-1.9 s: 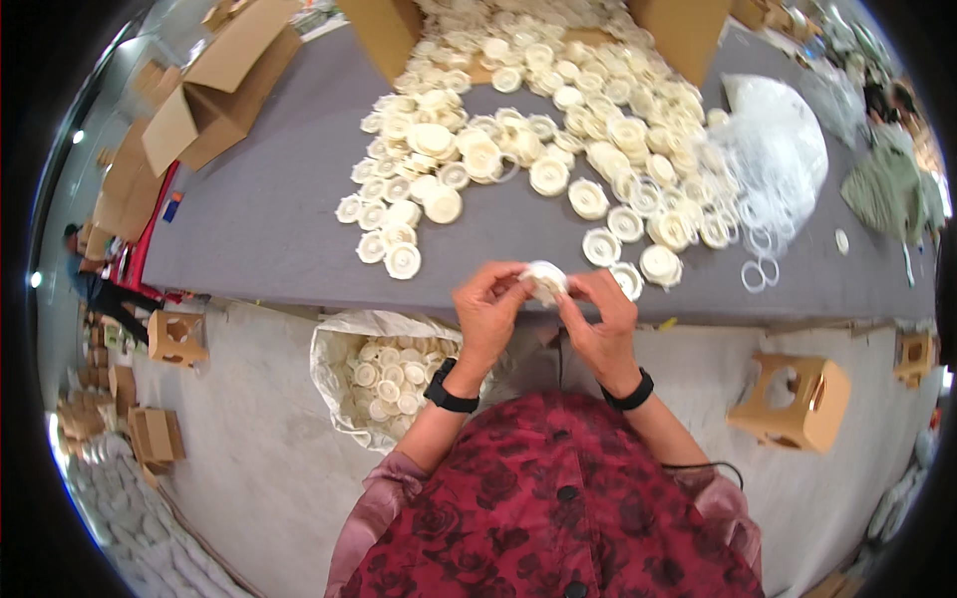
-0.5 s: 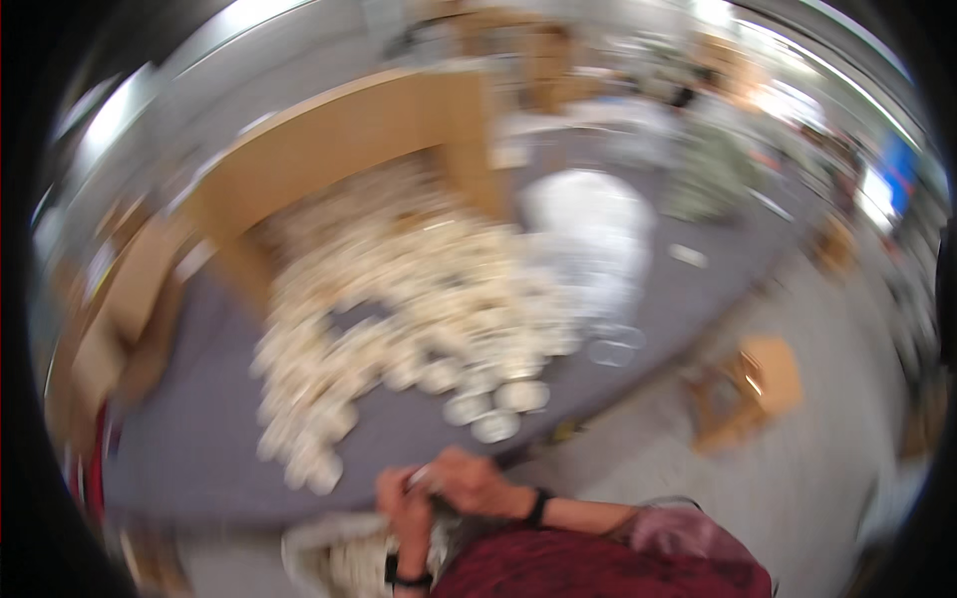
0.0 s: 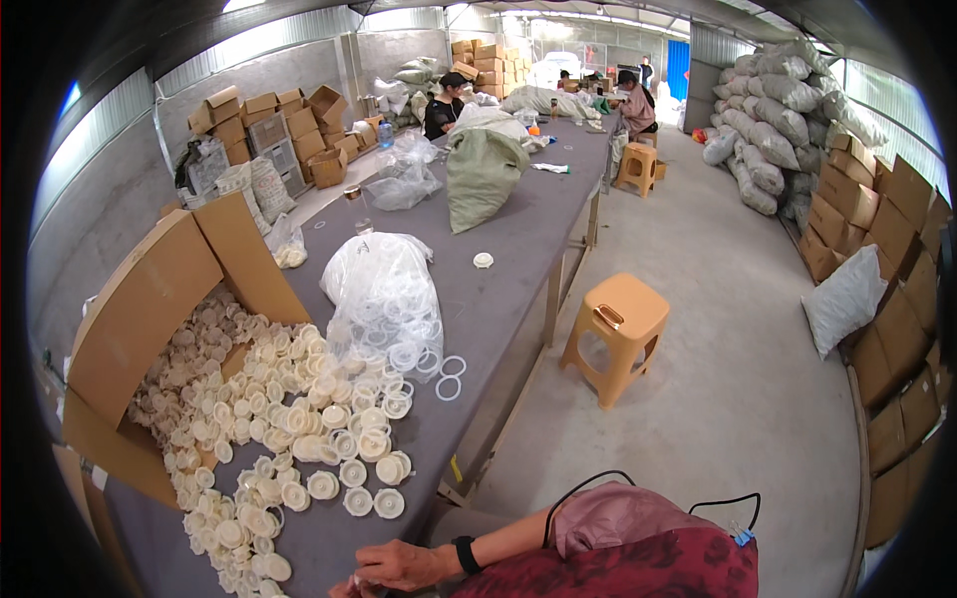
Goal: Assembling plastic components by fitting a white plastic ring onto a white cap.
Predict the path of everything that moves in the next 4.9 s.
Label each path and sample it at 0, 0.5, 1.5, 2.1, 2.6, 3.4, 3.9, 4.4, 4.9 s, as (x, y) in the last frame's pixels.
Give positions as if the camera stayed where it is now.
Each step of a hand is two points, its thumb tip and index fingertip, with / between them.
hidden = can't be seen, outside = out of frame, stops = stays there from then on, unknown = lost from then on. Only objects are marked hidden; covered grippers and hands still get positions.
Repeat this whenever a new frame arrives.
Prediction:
white plastic cap: (356, 580) (353, 568) (375, 554) (387, 570) (388, 589) (401, 561) (413, 576) (401, 563) (410, 577)
left hand: (358, 577)/(352, 581) (378, 594)/(367, 584) (371, 574)/(364, 556) (376, 578)/(375, 568) (383, 592)/(382, 590) (392, 569)/(394, 565) (407, 575)/(409, 571) (398, 577)/(392, 566) (402, 579)/(405, 575)
right hand: (375, 581)/(367, 574) (378, 583)/(361, 573) (393, 549)/(370, 537) (394, 555)/(382, 552) (391, 576)/(368, 575) (413, 544)/(391, 541) (413, 563)/(390, 559) (403, 544)/(390, 541) (411, 561)/(392, 559)

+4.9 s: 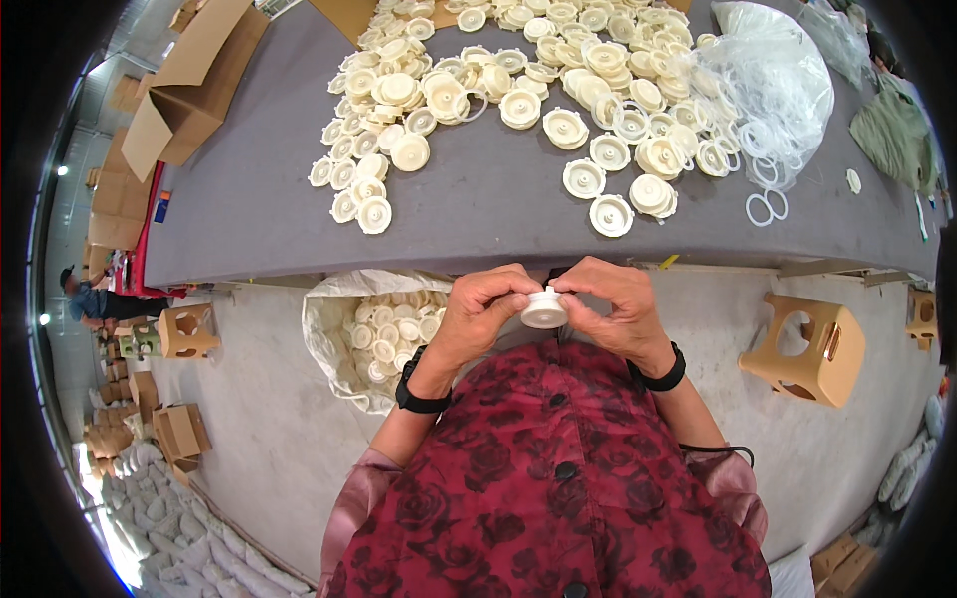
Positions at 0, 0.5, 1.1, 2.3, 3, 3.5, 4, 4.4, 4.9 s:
white plastic cap: (543, 309) (559, 283) (544, 308) hidden hidden hidden hidden hidden hidden
white plastic cap: (374, 215) (374, 215) (374, 215) (437, 197) (455, 200) (458, 197) (459, 198) (457, 199) (449, 198)
cream plastic cap: hidden hidden hidden hidden hidden hidden (568, 126) (500, 148) (537, 151)
left hand: (532, 301)/(537, 299) (535, 284)/(539, 255) (534, 301)/(540, 295) (450, 222)/(445, 204) (464, 225)/(460, 215) (468, 221)/(465, 212) (474, 220)/(468, 210) (474, 220)/(468, 210) (466, 220)/(456, 211)
right hand: (567, 300)/(557, 278) (588, 276)/(581, 263) (563, 291)/(552, 274) (668, 125)/(671, 118) (733, 136)/(737, 118) (696, 149)/(686, 114) (617, 120)/(599, 92) (548, 150)/(516, 137) (583, 165)/(559, 147)

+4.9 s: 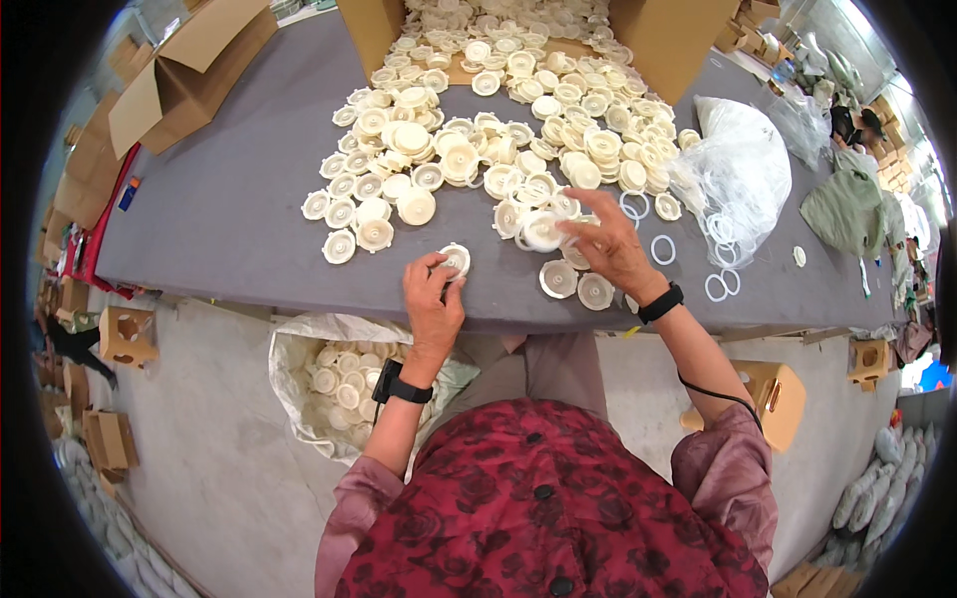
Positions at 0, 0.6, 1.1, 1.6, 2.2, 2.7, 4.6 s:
white plastic cap: (453, 260) (466, 257) (500, 283) (514, 303) (497, 296) (513, 296) (553, 326)
translucent white plastic ring: hidden (598, 227) (544, 286) (518, 300) (494, 292) (504, 292) (504, 312)
left hand: (459, 282)/(453, 273) (458, 261)/(453, 263) (484, 287)/(488, 274) (489, 296)/(501, 291) (476, 298)/(487, 288) (489, 301)/(489, 290) (484, 316)/(489, 292)
right hand: (576, 245)/(560, 228) (592, 214)/(588, 214) (546, 257)/(543, 263) (518, 280)/(516, 274) (518, 309)/(516, 295) (525, 301)/(524, 303) (528, 314)/(521, 302)

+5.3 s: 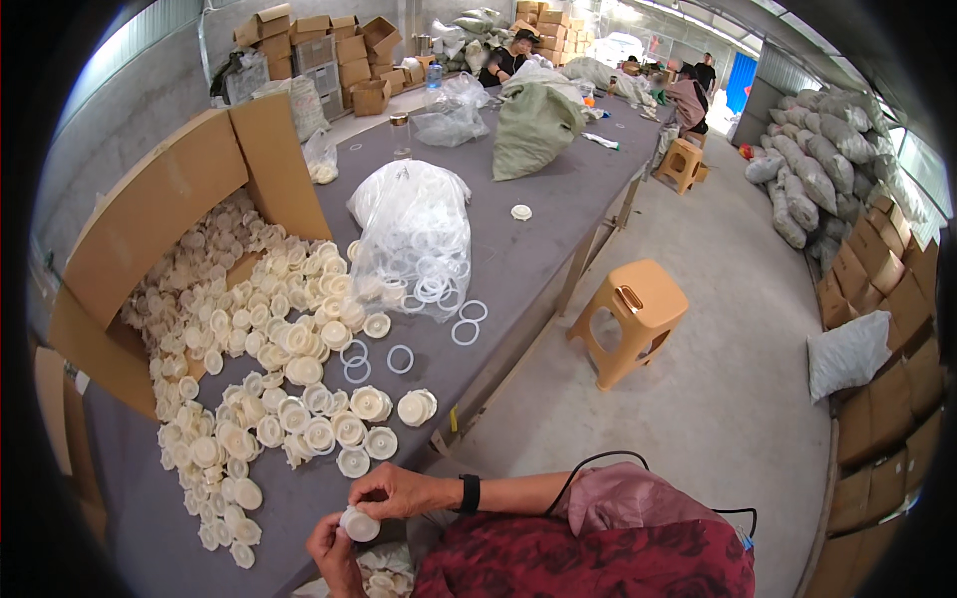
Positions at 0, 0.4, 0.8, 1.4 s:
white plastic cap: (360, 523) (357, 481) (357, 509) (370, 522)
translucent white plastic ring: (360, 525) (358, 482) (359, 511) (371, 523)
left hand: (341, 525)/(345, 519) (355, 498)/(340, 480) (339, 519)/(339, 502) (360, 527)/(348, 510)
right hand: (363, 512)/(352, 509) (372, 468)/(359, 463) (372, 496)/(350, 486) (372, 503)/(368, 507)

